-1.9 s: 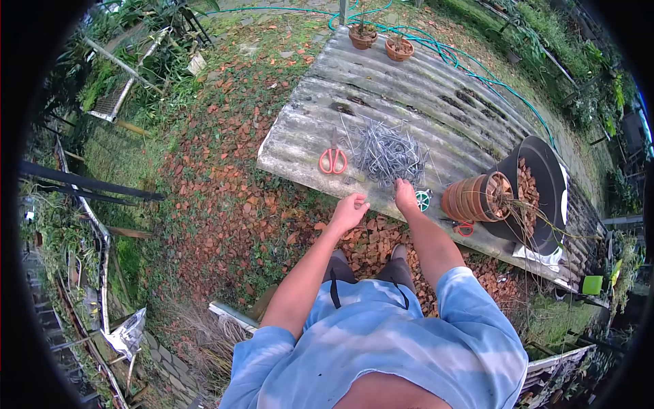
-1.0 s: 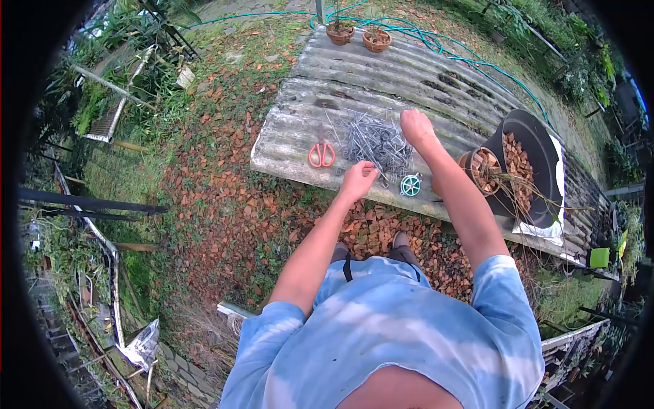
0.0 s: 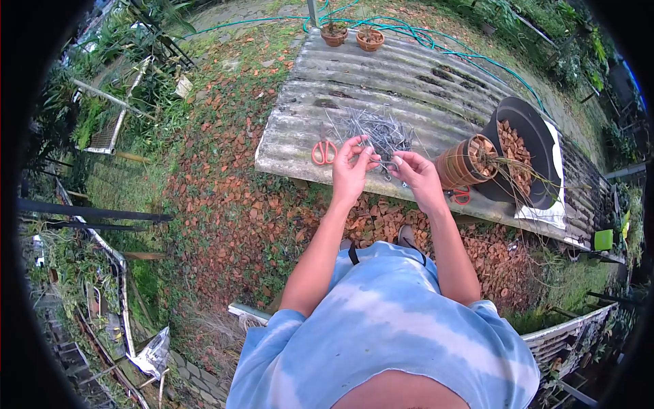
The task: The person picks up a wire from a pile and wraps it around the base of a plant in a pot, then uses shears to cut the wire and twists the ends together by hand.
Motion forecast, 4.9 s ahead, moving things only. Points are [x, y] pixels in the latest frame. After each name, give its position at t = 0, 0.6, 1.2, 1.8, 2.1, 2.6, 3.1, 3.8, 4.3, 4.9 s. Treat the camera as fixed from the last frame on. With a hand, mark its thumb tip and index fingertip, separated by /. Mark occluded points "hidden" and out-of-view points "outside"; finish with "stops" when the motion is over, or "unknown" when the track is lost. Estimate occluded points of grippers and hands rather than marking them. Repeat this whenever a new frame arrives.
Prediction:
short gray metal wire: [379, 161] [395, 189] [432, 231] [435, 218] [447, 222] [457, 230] [490, 217] [505, 202] [505, 193] [499, 189]
left hand: [371, 149]/[366, 137] [381, 175]/[380, 166] [429, 229]/[426, 218] [419, 219]/[407, 205] [441, 223]/[438, 225] [452, 234]/[448, 231] [495, 223]/[494, 217] [504, 203]/[498, 197] [503, 185]/[496, 179] [502, 178]/[491, 141]
right hand: [397, 159]/[394, 157] [409, 196]/[408, 193] [441, 228]/[436, 226] [454, 226]/[445, 218] [461, 215]/[455, 218] [464, 236]/[458, 224] [486, 221]/[482, 216] [505, 204]/[502, 201] [508, 198]/[504, 193] [504, 190]/[498, 184]

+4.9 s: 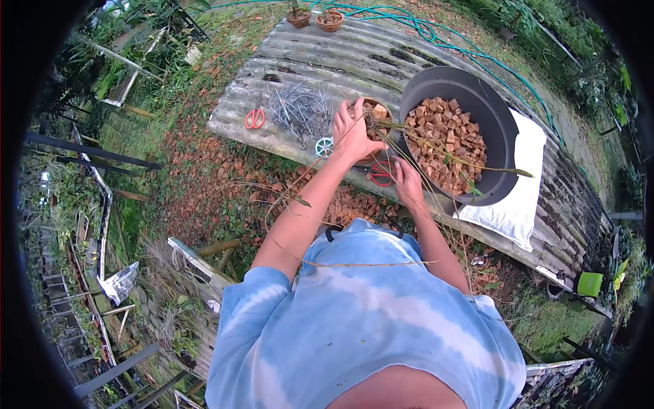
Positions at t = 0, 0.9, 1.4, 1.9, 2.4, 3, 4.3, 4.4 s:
short gray metal wire: [392, 163] [391, 159] [383, 149] [386, 164] [385, 165] [385, 154] [382, 134] [381, 129]
long-stemmed orchid plant: [376, 124] [369, 118] [364, 119] [362, 121] [361, 119] [362, 117] [368, 117] [368, 115]
left hand: [384, 145]/[358, 98] [375, 122]/[366, 111] [370, 122]/[360, 119] [369, 120]/[360, 117] [370, 120]/[358, 116] [369, 119]/[356, 116] stops
right hand: [397, 164]/[396, 157] [394, 156]/[391, 151] [385, 143]/[385, 149] [388, 168]/[388, 167] [390, 171]/[390, 165] [388, 154]/[384, 150] [382, 132]/[385, 129] [381, 130]/[383, 126]

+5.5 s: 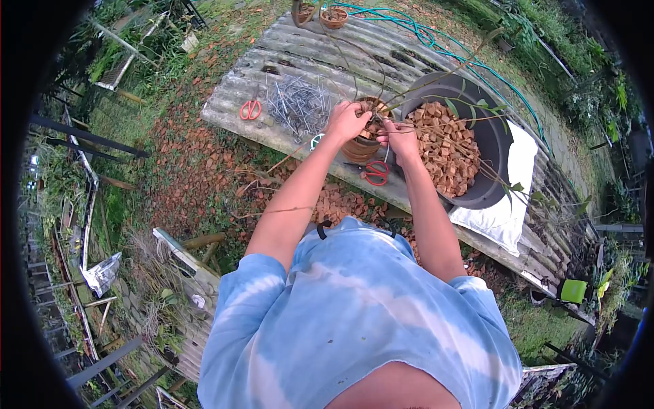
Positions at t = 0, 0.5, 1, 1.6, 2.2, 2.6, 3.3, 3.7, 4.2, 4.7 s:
short gray metal wire: [387, 138] [385, 130] [389, 131] [379, 143] [380, 125] [379, 126] [377, 123] [377, 122] [380, 127] [377, 123]
right hand: [384, 120]/[382, 125] [389, 127]/[389, 128] [398, 124]/[397, 125] [396, 120]/[390, 121] [385, 127]/[384, 126] [382, 129]/[384, 129] [384, 125]/[384, 122] [382, 126]/[384, 124] [385, 132]/[387, 128] [383, 127]/[383, 124]

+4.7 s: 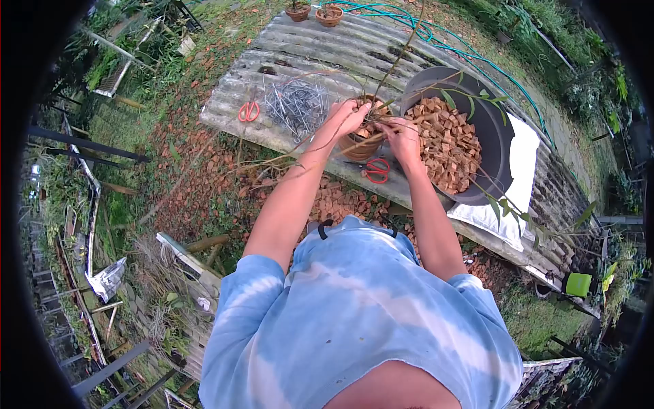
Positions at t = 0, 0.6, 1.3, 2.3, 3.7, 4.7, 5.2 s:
short gray metal wire: [375, 122] [380, 120] [382, 120] [378, 122] [388, 130] [382, 118] [376, 112]
right hand: [381, 126]/[381, 122] [385, 125]/[386, 121] [385, 122]/[389, 121] [378, 124]/[382, 125] [389, 137]/[390, 138] [384, 118]/[393, 107] [378, 111]/[376, 101]

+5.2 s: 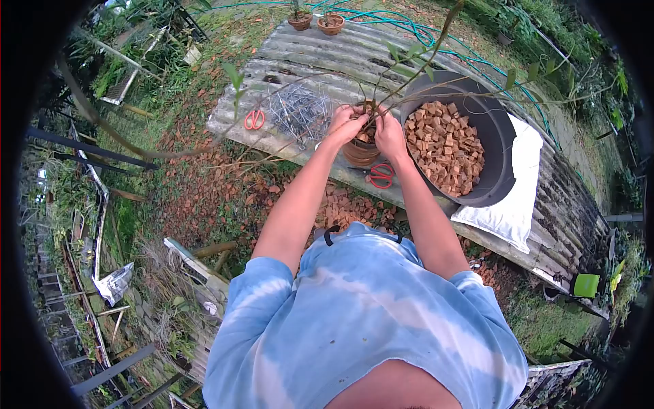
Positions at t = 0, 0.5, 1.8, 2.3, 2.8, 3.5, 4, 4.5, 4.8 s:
left hand: [368, 118]/[363, 115] [370, 116]/[370, 115] [384, 103]/[380, 102] [385, 104]/[377, 103] [380, 104]/[374, 105] [378, 103]/[374, 104] [376, 104]/[369, 106] [374, 102]/[367, 104] [370, 99]/[363, 104]
right hand: [378, 116]/[376, 106] [370, 122]/[372, 115] [366, 116]/[374, 105] [378, 126]/[378, 123] [381, 118]/[380, 120] [384, 114]/[379, 116] [372, 129]/[376, 124] [367, 125]/[372, 121] [365, 124]/[371, 118]

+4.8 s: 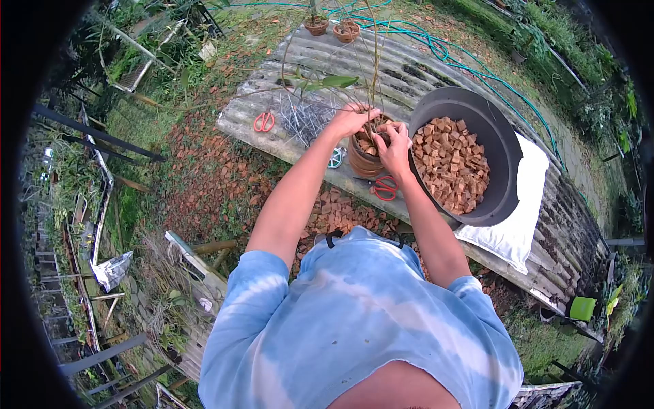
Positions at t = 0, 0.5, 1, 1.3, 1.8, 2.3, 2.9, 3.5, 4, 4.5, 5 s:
short gray metal wire: hidden hidden [392, 135] [390, 144] [387, 157] [387, 160] [387, 157] [397, 147] [398, 147] [411, 151] [399, 145]
left hand: [380, 112]/[373, 116] [382, 114]/[380, 116] [380, 117]/[376, 117] [377, 119]/[374, 119] [379, 119]/[375, 119] [380, 112]/[378, 120] [382, 117]/[378, 119] [385, 125]/[382, 121] [386, 125]/[375, 113] [375, 120]/[371, 116] [375, 119]/[369, 118]
right hand: [373, 136]/[379, 131] [382, 135]/[389, 131] [402, 128]/[405, 131] [407, 135]/[406, 128] [395, 163]/[400, 158] [390, 165]/[397, 167] [392, 161]/[397, 155] [400, 152]/[402, 148] [401, 155]/[406, 158] [421, 160]/[423, 160] [411, 155]/[410, 153]

